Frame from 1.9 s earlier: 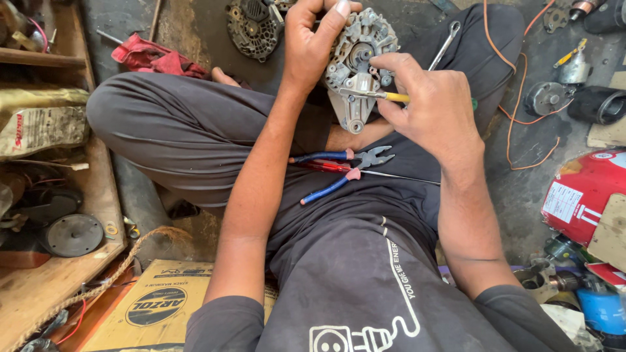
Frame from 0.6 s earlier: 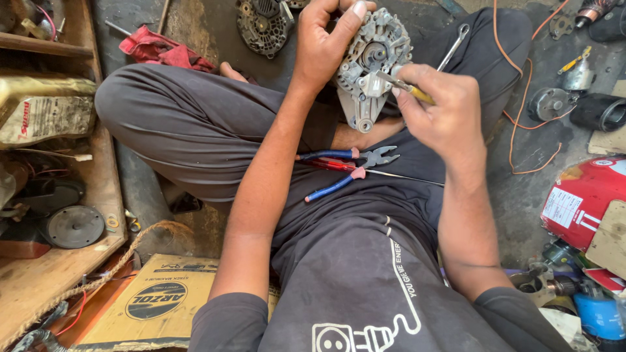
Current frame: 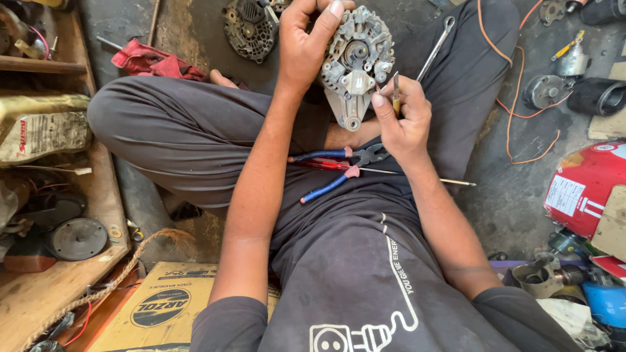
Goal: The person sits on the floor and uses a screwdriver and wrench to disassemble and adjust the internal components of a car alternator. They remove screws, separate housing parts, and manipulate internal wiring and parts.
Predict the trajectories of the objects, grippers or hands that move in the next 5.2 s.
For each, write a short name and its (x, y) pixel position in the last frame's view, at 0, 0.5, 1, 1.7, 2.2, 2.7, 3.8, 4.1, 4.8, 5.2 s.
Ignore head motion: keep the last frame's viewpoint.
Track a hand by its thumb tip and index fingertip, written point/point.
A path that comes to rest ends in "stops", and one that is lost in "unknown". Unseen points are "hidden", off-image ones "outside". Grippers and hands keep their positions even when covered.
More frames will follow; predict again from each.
silver car alternator: (356, 63) (357, 62) (355, 61) (356, 62) (354, 62) (353, 61) (356, 59) (362, 53) (361, 52) (361, 41)
green-handled screwdriver with yellow shaft: (396, 104) (400, 103) (403, 100) (407, 83) (400, 87) (398, 73) (391, 124) (442, 86) (440, 75) (424, 17)
left hand: (337, 8)/(344, 7) (337, 6)/(344, 8) (335, 7)/(337, 16) (336, 7)/(344, 11) (333, 7)/(343, 7) (334, 7)/(344, 7) (292, 26)/(330, 32) (304, 56)/(322, 66) (320, 58)/(327, 35) (332, 84)/(324, 72)
right hand: (374, 94)/(385, 86) (376, 89)/(388, 87) (381, 79)/(390, 79) (380, 66)/(381, 57) (378, 73)/(383, 61) (381, 69)/(377, 56) (362, 118)/(385, 96) (401, 89)/(424, 64) (409, 62)/(429, 53) outside

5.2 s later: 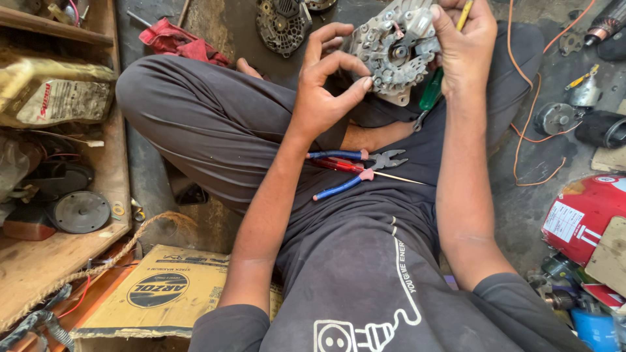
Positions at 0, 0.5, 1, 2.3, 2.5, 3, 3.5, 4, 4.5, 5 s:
green-handled screwdriver with yellow shaft: (456, 34) (439, 126) (375, 154) (368, 157) (368, 156) (375, 151) (381, 152) (384, 152) (386, 153) (364, 165)
left hand: (362, 86)/(358, 74) (367, 92)/(364, 20) (381, 99)/(364, 19) (387, 99)/(359, 24) (386, 100)/(359, 25) (382, 100)/(358, 20) (380, 100)/(360, 21) (377, 100)/(361, 22) (376, 100)/(361, 21) (385, 99)/(358, 33)
right hand: (433, 9)/(443, 3) (466, 97)/(436, 97) (384, 127)/(365, 134) (381, 127)/(363, 135) (381, 127)/(363, 134) (383, 120)/(365, 131) (385, 121)/(366, 132) (386, 121)/(370, 134) (387, 121)/(372, 134) (366, 135)/(353, 149)

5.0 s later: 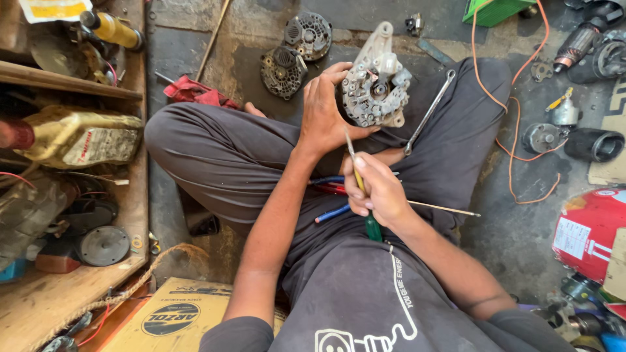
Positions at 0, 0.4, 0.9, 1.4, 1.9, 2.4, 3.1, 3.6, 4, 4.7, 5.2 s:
green-handled screwdriver with yellow shaft: (361, 184) (357, 164) (379, 158) (378, 159) (379, 157) (376, 154) (381, 171) (359, 169) (364, 167) (365, 167) (360, 166)
left hand: (375, 126)/(345, 74) (373, 117)/(342, 74) (372, 125)/(342, 75) (370, 127)/(342, 75) (369, 124)/(339, 73) (370, 126)/(340, 72) (381, 126)/(341, 81) (390, 130)/(341, 87) (392, 129)/(347, 71) (385, 124)/(347, 75) (385, 125)/(347, 76)
right hand: (361, 157)/(350, 171) (362, 134)/(347, 145) (369, 127)/(363, 150) (367, 126)/(363, 151) (367, 127)/(361, 146) (365, 128)/(363, 138) (368, 140)/(364, 162) (366, 136)/(352, 151) (371, 132)/(358, 151) (369, 132)/(359, 153) (367, 132)/(354, 152)

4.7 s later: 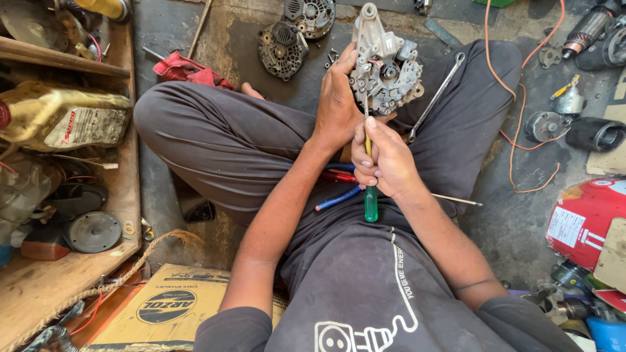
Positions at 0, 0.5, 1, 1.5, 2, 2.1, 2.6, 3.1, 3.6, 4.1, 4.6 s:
green-handled screwdriver with yellow shaft: (369, 154) (363, 153) (367, 152) (366, 152) (365, 151) (365, 151) (358, 159) (345, 149) (346, 146) (346, 139) (353, 148)
left hand: (390, 109)/(354, 54) (391, 110)/(353, 55) (386, 104)/(353, 55) (382, 101)/(353, 54) (380, 98)/(354, 53) (384, 101)/(353, 54) (377, 92)/(355, 53) (363, 83)/(354, 55) (362, 81)/(354, 55) (363, 80)/(356, 52) (386, 103)/(354, 52)
right hand: (374, 117)/(363, 139) (372, 117)/(358, 138) (373, 115)/(362, 138) (372, 116)/(362, 139) (372, 117)/(360, 139) (373, 115)/(361, 138) (368, 122)/(357, 146) (364, 103)/(354, 128) (362, 101)/(349, 120) (361, 105)/(344, 113) (362, 117)/(346, 119)

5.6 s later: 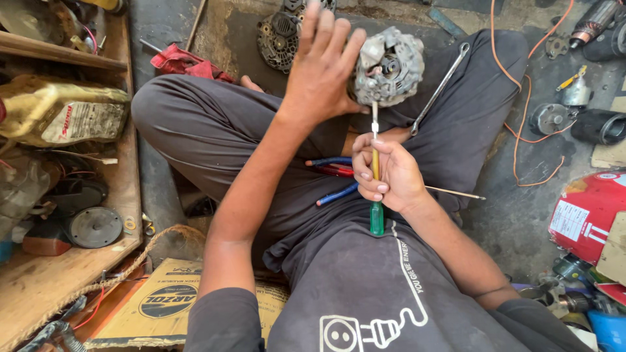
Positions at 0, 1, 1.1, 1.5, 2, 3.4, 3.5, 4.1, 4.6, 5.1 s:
green-handled screwdriver with yellow shaft: (376, 168) (423, 146) (423, 146) (416, 145) (406, 143) (405, 142) (406, 141) (433, 136) (459, 110) (462, 103)
left hand: (359, 108)/(356, 32) (389, 113)/(348, 81) (392, 106)/(349, 72) (389, 110)/(349, 75) stops
right hand: (377, 141)/(360, 151) (422, 109)/(398, 124) (424, 106)/(399, 128) (424, 107)/(405, 131) (421, 107)/(402, 123) (417, 106)/(397, 119) (418, 106)/(397, 119) (435, 109)/(417, 116) (446, 94)/(435, 91) (449, 85)/(436, 87)

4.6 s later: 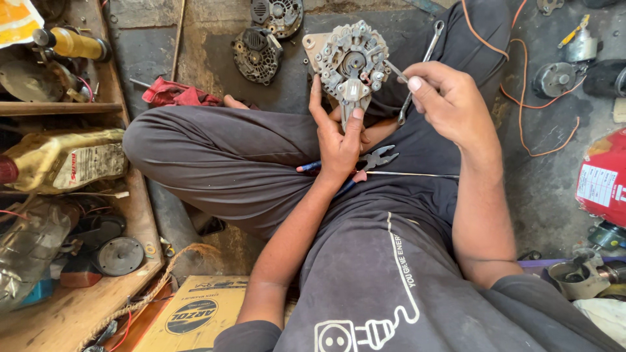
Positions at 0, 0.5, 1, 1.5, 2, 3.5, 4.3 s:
green-handled screwdriver with yellow shaft: (430, 94) (433, 86) (433, 94) (434, 94) (448, 80) (446, 83) (445, 99)
left hand: (357, 110)/(315, 79) (358, 110)/(316, 78) (357, 111)/(316, 79) (358, 110)/(316, 78) (357, 109)/(314, 77) (358, 112)/(317, 81) (334, 107)/(312, 59)
right hand: (413, 81)/(404, 79) (415, 71)/(405, 75) (411, 74)/(408, 67) (410, 73)/(405, 67) (427, 64)/(419, 61) (414, 66)/(412, 57) (409, 78)/(408, 72)

